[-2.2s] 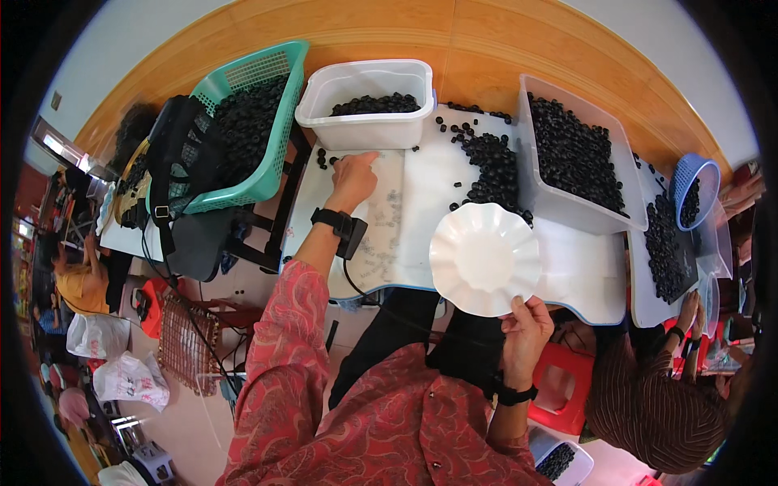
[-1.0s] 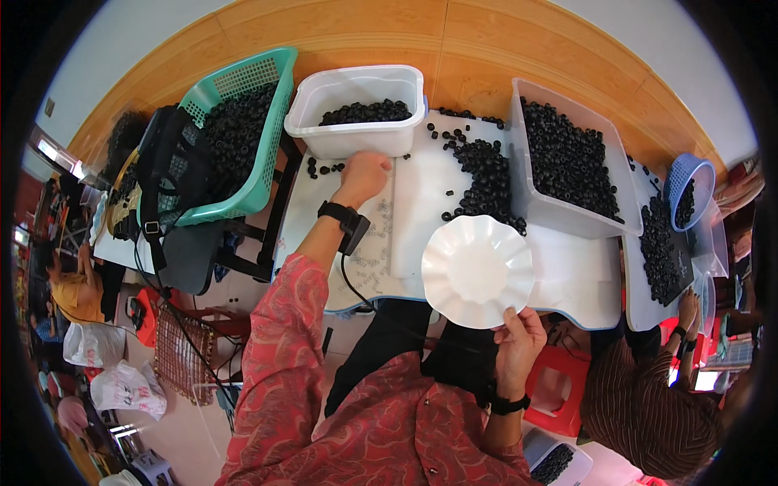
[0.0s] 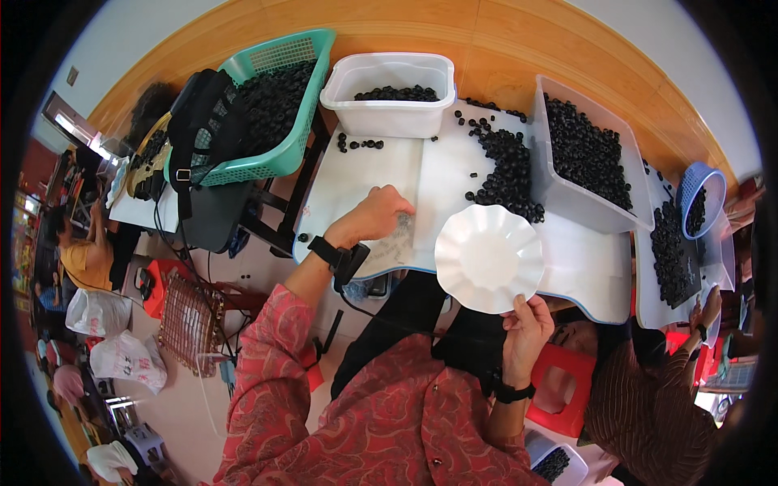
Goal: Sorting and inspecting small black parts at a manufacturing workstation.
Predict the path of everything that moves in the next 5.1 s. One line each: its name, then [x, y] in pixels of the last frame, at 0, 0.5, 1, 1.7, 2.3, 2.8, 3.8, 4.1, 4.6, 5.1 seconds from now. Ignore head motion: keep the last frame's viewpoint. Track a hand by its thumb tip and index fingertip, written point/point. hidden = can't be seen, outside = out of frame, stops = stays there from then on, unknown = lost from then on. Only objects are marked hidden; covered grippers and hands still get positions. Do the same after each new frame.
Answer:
white scalloped plate: [492, 256] [484, 264] [472, 259] [363, 196] [348, 187] stops
left hand: [394, 211]/[409, 214] [377, 222]/[398, 217] [392, 245]/[414, 226] [362, 272]/[369, 247] [359, 273]/[355, 260] [363, 268]/[360, 257] [368, 247]/[371, 237] [375, 246]/[378, 236] [366, 241]/[368, 238] [369, 246]/[373, 239]

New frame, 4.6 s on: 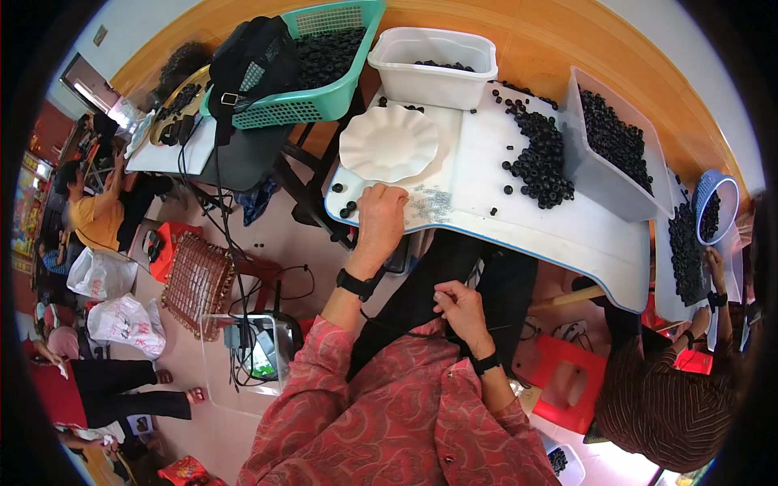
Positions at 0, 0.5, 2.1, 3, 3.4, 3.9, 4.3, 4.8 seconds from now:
round black plastic housing: [508, 190] [508, 190] [508, 190] [508, 190] [508, 190] [507, 193] [513, 195] [519, 205]
left hand: [401, 199]/[403, 196] [403, 205]/[408, 198] [472, 291]/[481, 289] [463, 272]/[470, 275] [457, 265]/[462, 272] [457, 267]/[462, 274] [469, 277]/[474, 276] [377, 242]/[379, 241]
right hand: [438, 294]/[436, 289] [436, 294]/[434, 289] [486, 293]/[485, 289] [477, 273]/[479, 265] [514, 219]/[513, 207] [509, 199]/[511, 190] [514, 202]/[517, 192] [519, 212]/[523, 199]

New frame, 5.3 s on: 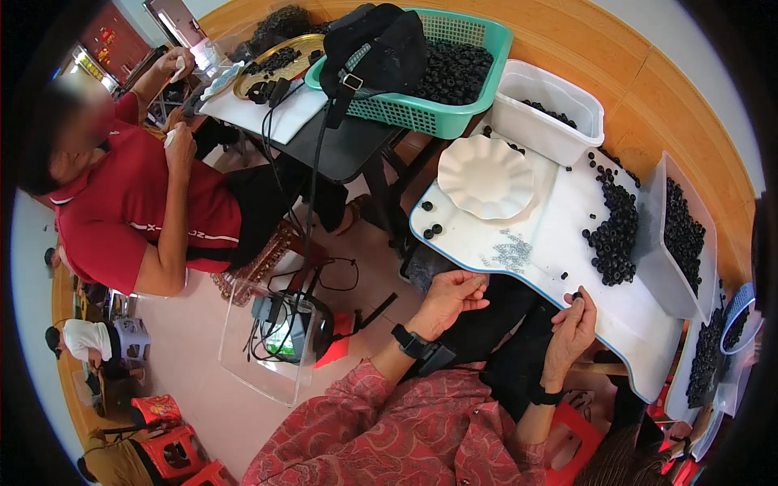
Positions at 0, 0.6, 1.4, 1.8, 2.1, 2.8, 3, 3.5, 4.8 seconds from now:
round black plastic housing: [576, 295] [534, 307] [523, 306] [520, 307] [528, 311] [539, 336] [539, 320] [531, 310] [532, 312]
left hand: [480, 277]/[483, 281] [505, 294]/[511, 296] [517, 308]/[527, 299] [516, 312]/[528, 297] [519, 314]/[528, 305] [532, 338]/[541, 333] [531, 320]/[542, 317] [520, 313]/[531, 304] [522, 311]/[533, 308]
right hand: [578, 301]/[580, 287] [539, 312]/[535, 296] [528, 312]/[529, 303] [525, 314]/[526, 305] [534, 320]/[540, 316] outside outside [527, 329]/[538, 318] [530, 324]/[537, 321]

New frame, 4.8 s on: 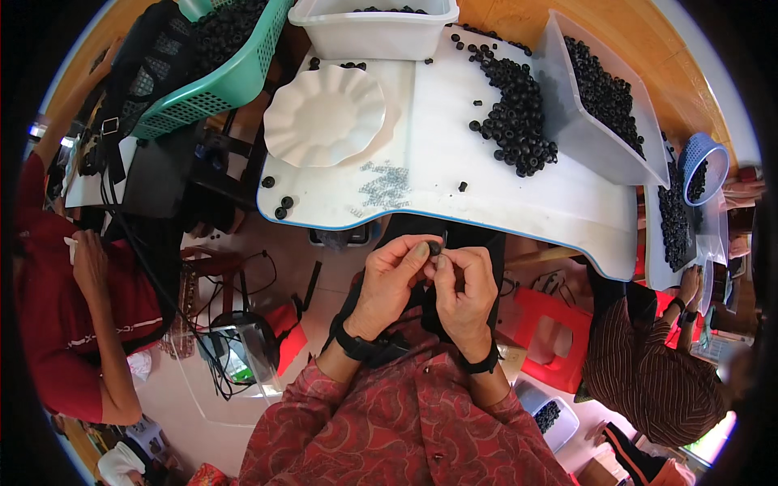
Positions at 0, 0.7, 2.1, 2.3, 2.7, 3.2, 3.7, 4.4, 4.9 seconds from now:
round black plastic housing: [434, 248] [437, 246] [433, 246] [434, 248] [429, 244] [419, 241] [427, 244] [428, 249] [434, 252]
left hand: [425, 248]/[438, 238] [426, 246]/[439, 236] [422, 244]/[436, 235] [421, 243]/[435, 234] [419, 242]/[433, 236] [405, 237]/[422, 225] [414, 241]/[430, 229] [416, 244]/[434, 239] [426, 252]/[436, 240]
right hand: [442, 259]/[448, 254] [445, 257]/[449, 257] [395, 466]/[405, 447] [359, 478]/[387, 475] [331, 439]/[328, 425] [455, 248]/[455, 247] [444, 250]/[442, 251] [440, 252]/[440, 254] [440, 257]/[442, 255]

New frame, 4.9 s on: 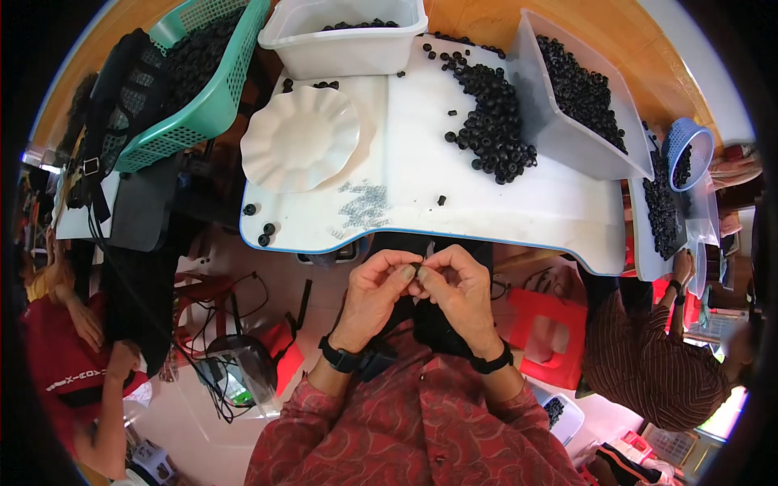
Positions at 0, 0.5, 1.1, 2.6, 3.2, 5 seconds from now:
round black plastic housing: [417, 269] [406, 261] [390, 255] [418, 256] stops
small black cylindrical plunger: [441, 200] [441, 200] [433, 223] [425, 257] stops
left hand: [409, 269]/[418, 256] [396, 261]/[410, 250] [378, 254]/[393, 244] [402, 256]/[417, 242] stops
right hand: [424, 272]/[426, 270] [458, 219]/[458, 212] [437, 228]/[439, 218] [432, 260]/[430, 249] stops

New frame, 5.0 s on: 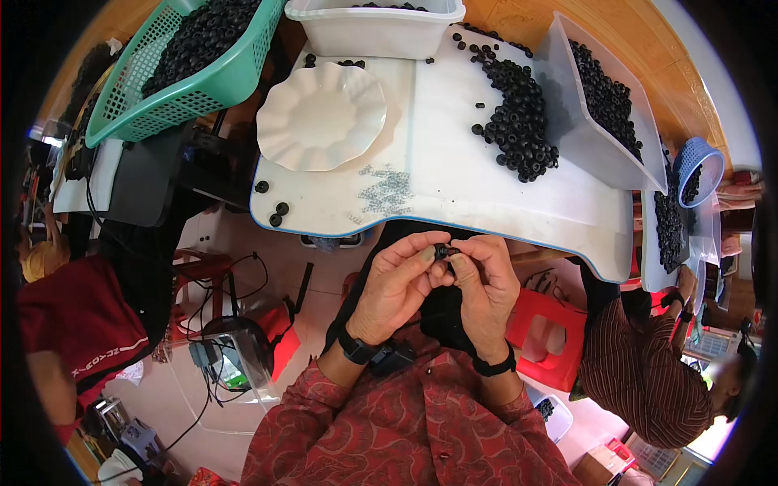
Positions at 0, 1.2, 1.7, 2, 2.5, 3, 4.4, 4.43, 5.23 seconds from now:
round black plastic housing: [440, 252] [440, 255] [442, 261] [441, 262] [444, 266] [443, 265] [487, 256] [487, 257] [485, 272]
small black cylindrical plunger: [451, 252] [448, 256] [448, 266] [447, 266] [449, 272] [447, 273] [488, 268] [489, 268] [489, 278]
left hand: [424, 249]/[443, 233] [428, 259]/[442, 238] [430, 259]/[445, 244] [430, 258]/[444, 241] [431, 262]/[444, 250] [429, 261]/[437, 250] [471, 258]/[484, 242] [472, 259]/[485, 242] [474, 265]/[484, 251]
right hand: [458, 255]/[457, 246] [455, 257]/[456, 249] [454, 270]/[457, 261] [453, 271]/[457, 263] [449, 280]/[462, 268] [450, 280]/[459, 270] [487, 280]/[501, 269] [487, 281]/[501, 270] [474, 289]/[496, 244]

